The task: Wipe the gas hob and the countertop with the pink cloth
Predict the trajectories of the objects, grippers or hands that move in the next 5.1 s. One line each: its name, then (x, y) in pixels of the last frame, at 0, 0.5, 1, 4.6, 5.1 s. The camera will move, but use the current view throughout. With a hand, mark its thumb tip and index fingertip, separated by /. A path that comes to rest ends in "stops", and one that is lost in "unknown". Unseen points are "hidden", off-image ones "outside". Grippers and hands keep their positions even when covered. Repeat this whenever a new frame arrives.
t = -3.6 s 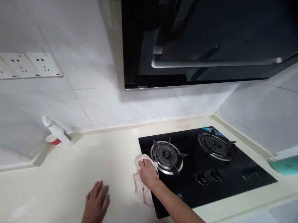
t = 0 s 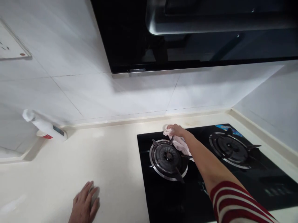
pink cloth: (178, 141) (155, 134) (157, 133) (218, 168) (193, 161)
right hand: (171, 134)/(169, 130) (152, 140)/(148, 135) (158, 136)/(153, 133) (219, 157)/(227, 159) (187, 153)/(190, 149)

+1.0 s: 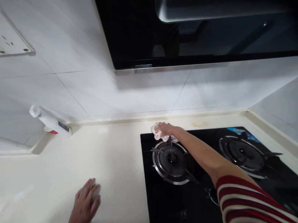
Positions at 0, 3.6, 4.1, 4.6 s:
pink cloth: (162, 133) (228, 175) (200, 166) (204, 166)
right hand: (163, 137)/(158, 133) (230, 163)/(239, 167) (194, 157)/(198, 152) (199, 167)/(206, 158)

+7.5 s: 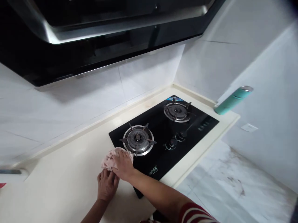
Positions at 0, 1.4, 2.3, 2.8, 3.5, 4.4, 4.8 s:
pink cloth: (115, 159) (162, 128) (164, 150) (144, 175) (185, 158) (178, 160) (174, 160)
right hand: (111, 169)/(113, 156) (161, 126)/(167, 117) (157, 151)/(158, 146) (143, 182)/(144, 171) (185, 152)/(187, 149) unknown

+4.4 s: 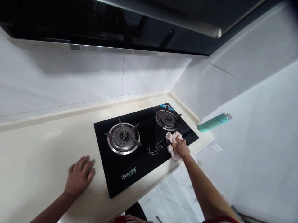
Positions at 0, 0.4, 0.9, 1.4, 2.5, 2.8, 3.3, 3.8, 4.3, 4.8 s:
pink cloth: (156, 164) (153, 165) (143, 176) (173, 142) (147, 141) (145, 155) (104, 199) (129, 187) (112, 202) (168, 165)
left hand: (92, 169)/(93, 162) (92, 168)/(92, 161) (91, 168)/(92, 162) (92, 169)/(93, 162) (92, 170)/(93, 162) (92, 170)/(93, 163) (92, 170)/(93, 163) (93, 170)/(94, 163) (88, 203)/(90, 187) (87, 205)/(88, 189)

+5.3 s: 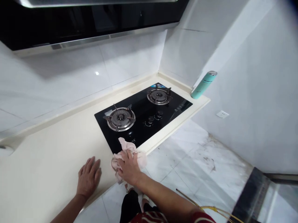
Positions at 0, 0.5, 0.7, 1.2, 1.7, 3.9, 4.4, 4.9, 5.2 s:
pink cloth: (127, 161) (167, 127) (161, 129) (134, 152) (141, 148) (143, 142) stops
right hand: (118, 170)/(118, 161) (165, 125)/(165, 121) (154, 128)/(155, 123) (128, 156)/(126, 146) (131, 148)/(131, 141) (151, 118)/(155, 117) (154, 122)/(156, 119) (151, 119)/(153, 118) (151, 119)/(152, 118)

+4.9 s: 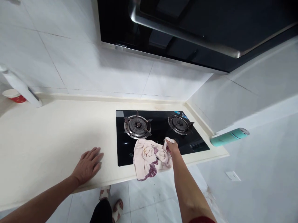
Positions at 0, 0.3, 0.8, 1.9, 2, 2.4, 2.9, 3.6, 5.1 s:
pink cloth: (150, 158) (150, 158) (150, 158) (151, 158) (150, 158) (148, 158) (121, 163) (128, 161) (148, 147)
left hand: (99, 163)/(103, 155) (99, 163)/(103, 155) (99, 163)/(103, 155) (99, 163)/(103, 155) (99, 163)/(103, 155) (99, 163)/(103, 154) (97, 161)/(101, 151) (139, 155)/(139, 151) (147, 156)/(145, 153)

